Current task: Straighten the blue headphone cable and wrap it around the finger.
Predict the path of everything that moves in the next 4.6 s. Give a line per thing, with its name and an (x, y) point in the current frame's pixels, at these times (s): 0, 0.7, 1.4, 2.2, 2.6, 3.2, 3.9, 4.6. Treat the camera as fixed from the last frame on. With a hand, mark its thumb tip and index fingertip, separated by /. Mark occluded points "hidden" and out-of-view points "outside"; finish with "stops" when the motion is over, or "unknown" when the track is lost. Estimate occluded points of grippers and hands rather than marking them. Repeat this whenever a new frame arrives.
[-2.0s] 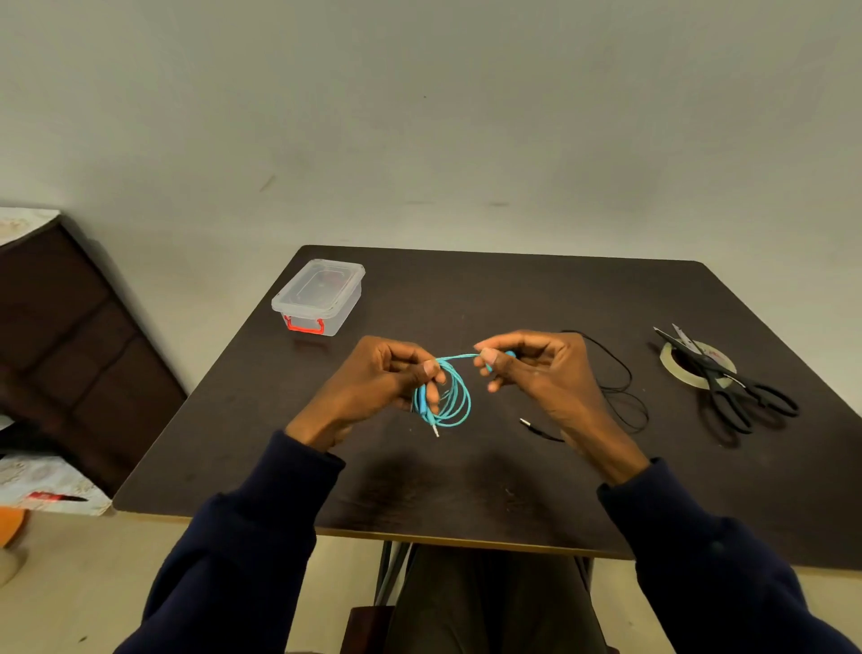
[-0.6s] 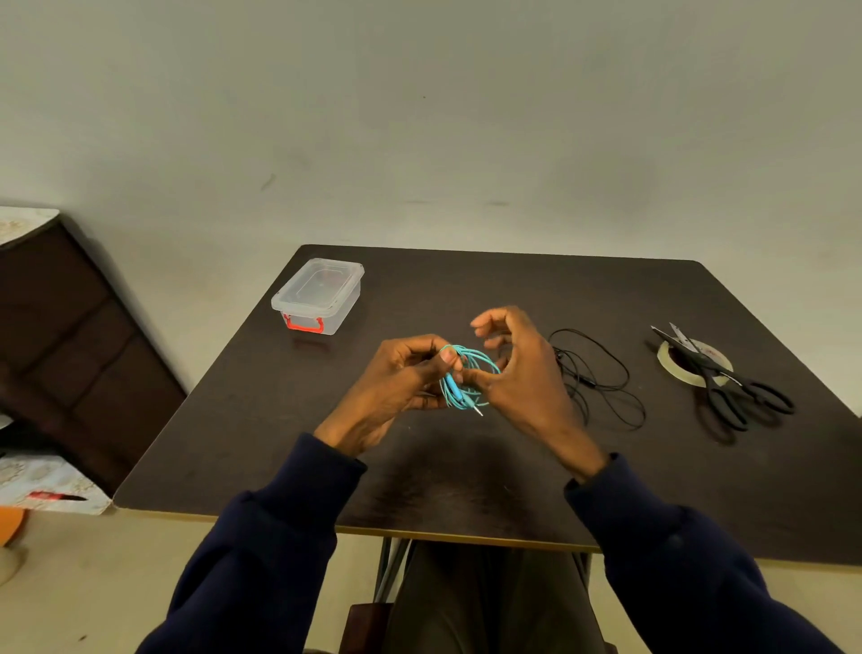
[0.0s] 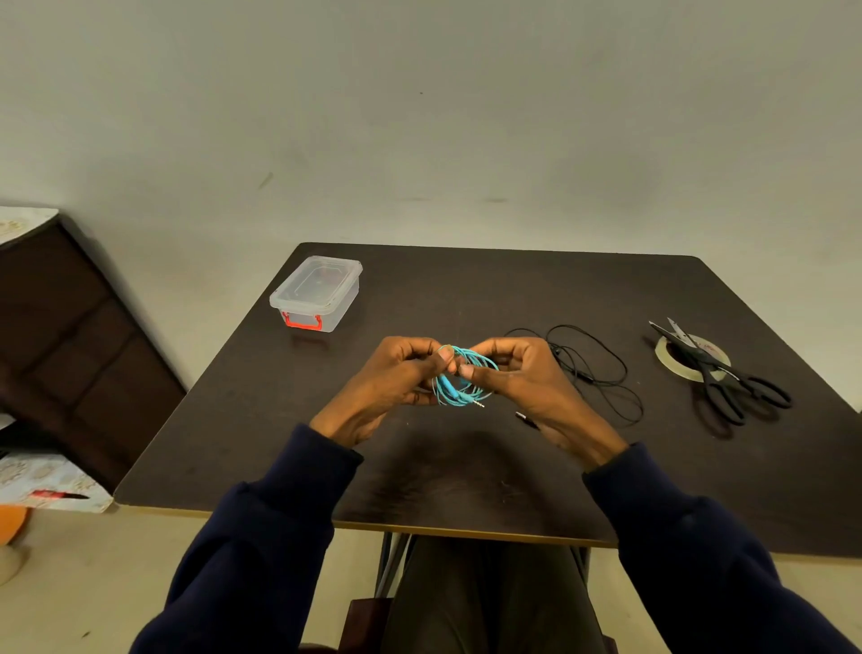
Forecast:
blue wired earphones: (463, 378) (458, 377) (454, 362) (451, 356) (452, 359) (455, 360) (456, 358) (457, 354)
left hand: (449, 352)/(456, 370) (442, 349)/(449, 367) (434, 342)/(443, 357) stops
right hand: (461, 372)/(459, 360) (484, 377)/(467, 359) (457, 401)/(470, 381) (451, 401)/(455, 389) (465, 396)/(469, 382) (470, 397)/(473, 373) (487, 381)/(486, 366) (465, 389)/(465, 368)

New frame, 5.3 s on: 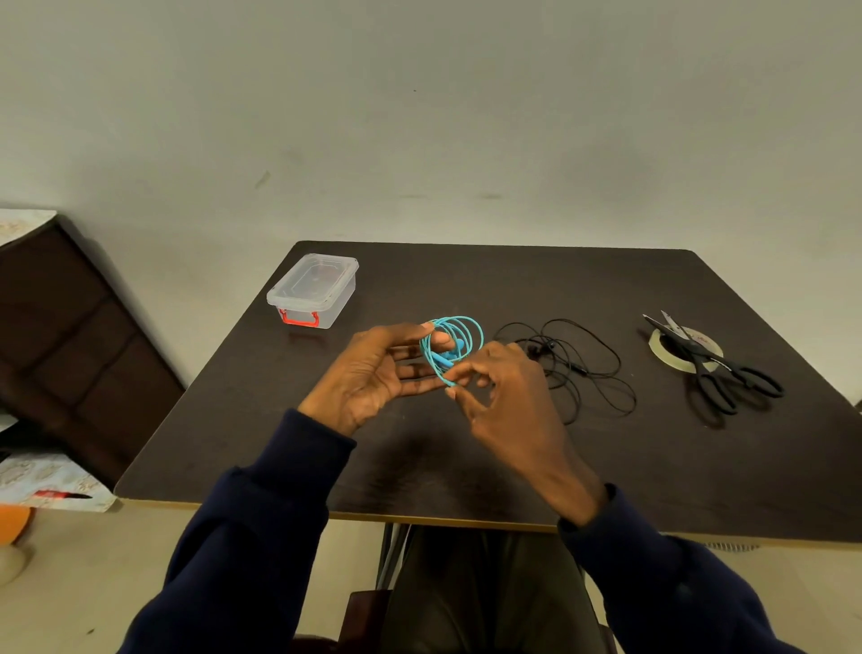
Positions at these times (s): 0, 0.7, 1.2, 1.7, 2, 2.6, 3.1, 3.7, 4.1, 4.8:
blue wired earphones: (453, 347) (458, 341) (457, 340) (456, 348) (463, 349) (463, 370) (457, 380) (454, 373) (454, 367) (456, 362)
left hand: (434, 334)/(442, 339) (440, 334)/(450, 338) (444, 332)/(459, 339) (443, 326)/(460, 337) (440, 328)/(459, 343) (441, 340)/(455, 361) (444, 343)/(453, 371) (446, 339)/(453, 357) (440, 339)/(454, 356) (435, 327)/(443, 348)
right hand: (447, 394)/(447, 369) (463, 360)/(470, 332) (451, 377)/(463, 337) (451, 378)/(463, 344) (482, 355)/(489, 337) (474, 352)/(440, 354) (482, 375)/(446, 367) (481, 351)/(459, 356) (474, 357)/(458, 357) (486, 368)/(464, 356)

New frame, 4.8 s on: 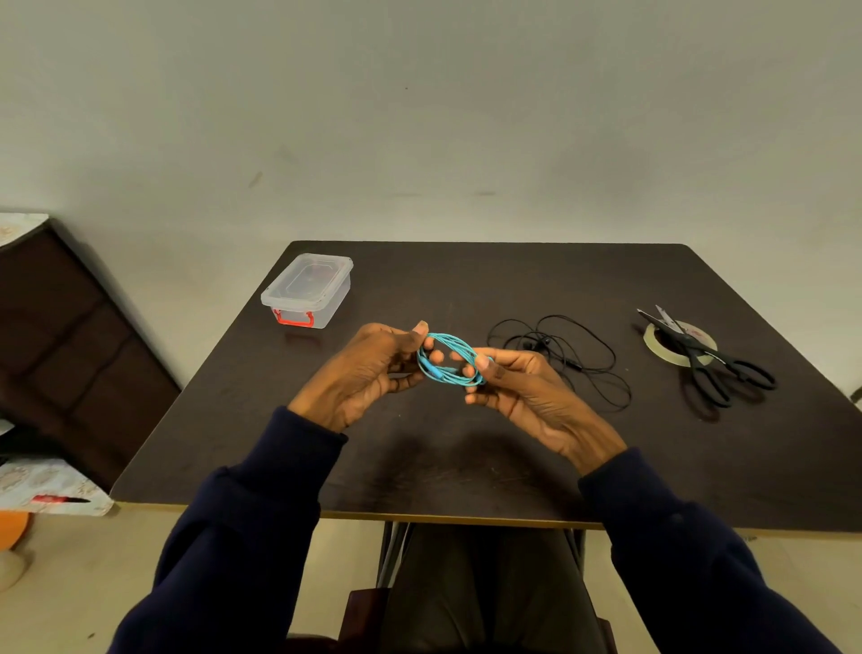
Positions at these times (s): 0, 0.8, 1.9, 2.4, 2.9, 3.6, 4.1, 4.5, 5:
blue wired earphones: (450, 360) (468, 361) (440, 404) (431, 405) (431, 406) (427, 408) (429, 406) (435, 408) (436, 404)
left hand: (428, 325)/(437, 346) (450, 340)/(458, 350) (420, 381)/(426, 398) (412, 387)/(407, 392) (421, 396)/(426, 382) (417, 387)/(411, 391) (420, 393)/(415, 382) (424, 397)/(417, 392) (419, 395)/(416, 384)
right hand: (480, 365)/(458, 354) (483, 368)/(466, 353) (445, 399)/(440, 382) (436, 396)/(433, 382) (454, 381)/(443, 374) (422, 397)/(437, 394) (435, 400)/(438, 395) (439, 395)/(443, 391) (448, 403)/(444, 395)

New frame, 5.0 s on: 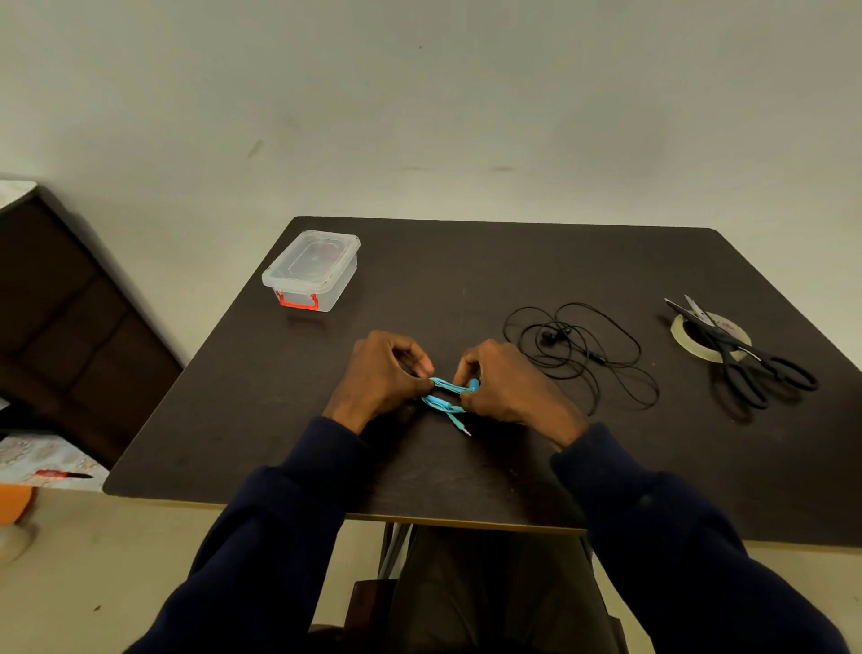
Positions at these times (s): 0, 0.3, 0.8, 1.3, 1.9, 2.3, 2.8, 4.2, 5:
left hand: (431, 387)/(428, 376) (433, 389)/(432, 384) (435, 383)/(432, 374) (442, 392)/(438, 378) (442, 385)/(447, 371) (430, 383)/(429, 386) (434, 384)/(447, 365) (440, 384)/(442, 365) (439, 381)/(448, 367)
right hand: (461, 397)/(457, 388) (467, 394)/(459, 386) (454, 388)/(451, 369) (464, 382)/(445, 367) (448, 377)/(445, 369) (465, 380)/(460, 379) (469, 394)/(455, 369) (445, 402)/(461, 389) (459, 395)/(459, 382)

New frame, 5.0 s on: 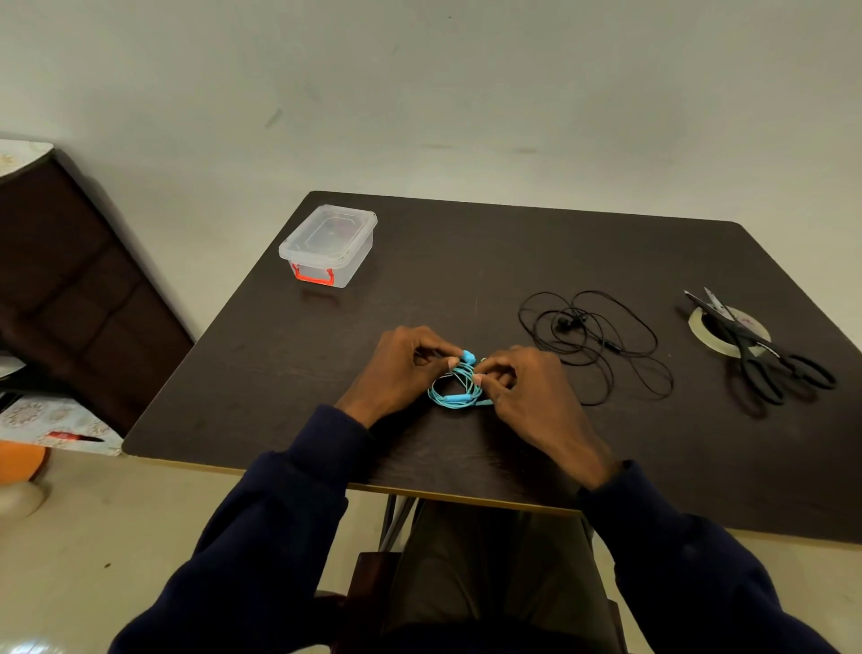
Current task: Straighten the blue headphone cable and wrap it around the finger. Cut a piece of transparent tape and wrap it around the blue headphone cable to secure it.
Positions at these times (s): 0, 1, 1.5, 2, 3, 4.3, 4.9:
blue wired earphones: (458, 384) (458, 388) (479, 390) (516, 398) stops
roll of transparent tape: (729, 332) (729, 332) (729, 332) (729, 332) (746, 316) (531, 333) (591, 342)
black-handled scissors: (754, 347) (754, 347) (754, 347) (754, 347) (797, 347) (739, 362) (746, 381)
left hand: (455, 361)/(464, 348) (453, 376)/(458, 362) (449, 380)/(452, 365) (432, 345)/(440, 343) (464, 294)/(476, 292) (501, 341)/(499, 305) (564, 358)/(550, 304)
right hand: (474, 376)/(474, 363) (501, 383)/(485, 369) (544, 370)/(530, 362) (711, 339)/(752, 340) (753, 350)/(762, 349) (711, 360)/(739, 373) (613, 346)/(617, 306)

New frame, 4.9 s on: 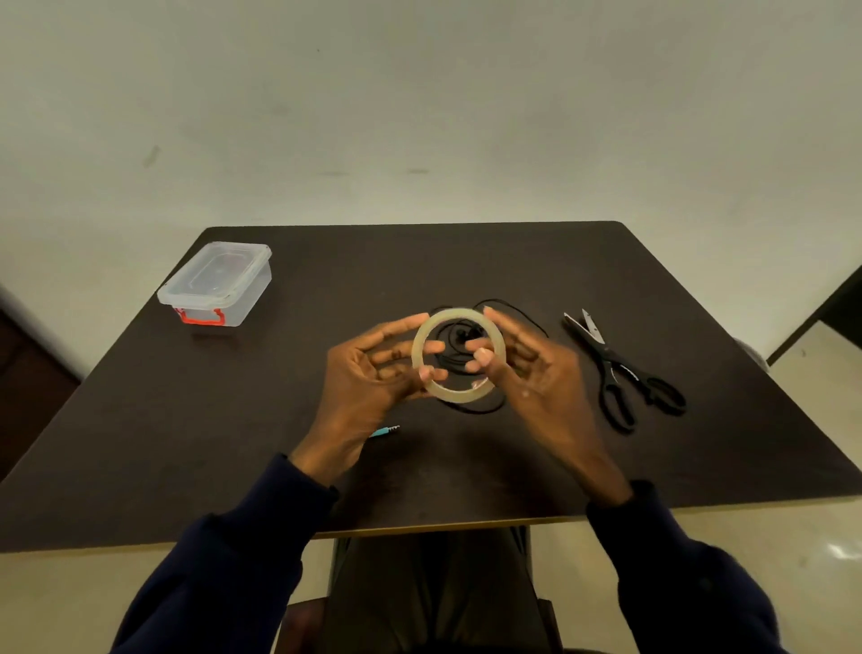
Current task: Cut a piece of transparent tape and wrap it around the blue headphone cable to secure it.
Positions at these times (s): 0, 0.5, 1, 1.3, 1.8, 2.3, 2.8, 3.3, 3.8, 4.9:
roll of transparent tape: (459, 355) (438, 376) (423, 361) (426, 370) (452, 364) (436, 371) (428, 372) (422, 382) (419, 389) (426, 394)
left hand: (436, 373)/(423, 321) (406, 360)/(412, 329) (394, 351)/(396, 316) (402, 351)/(415, 312) (428, 348)/(432, 315) (421, 336)/(418, 323) (402, 346)/(401, 317) (399, 362)/(409, 354) (396, 362)/(420, 371) (407, 370)/(435, 376)
right hand: (482, 355)/(486, 315) (464, 358)/(451, 323) (446, 376)/(457, 319) (458, 373)/(458, 323) (474, 379)/(484, 319) (438, 388)/(458, 323) (445, 384)/(443, 328) (454, 386)/(456, 341) (455, 383)/(462, 351) (454, 369)/(456, 347)

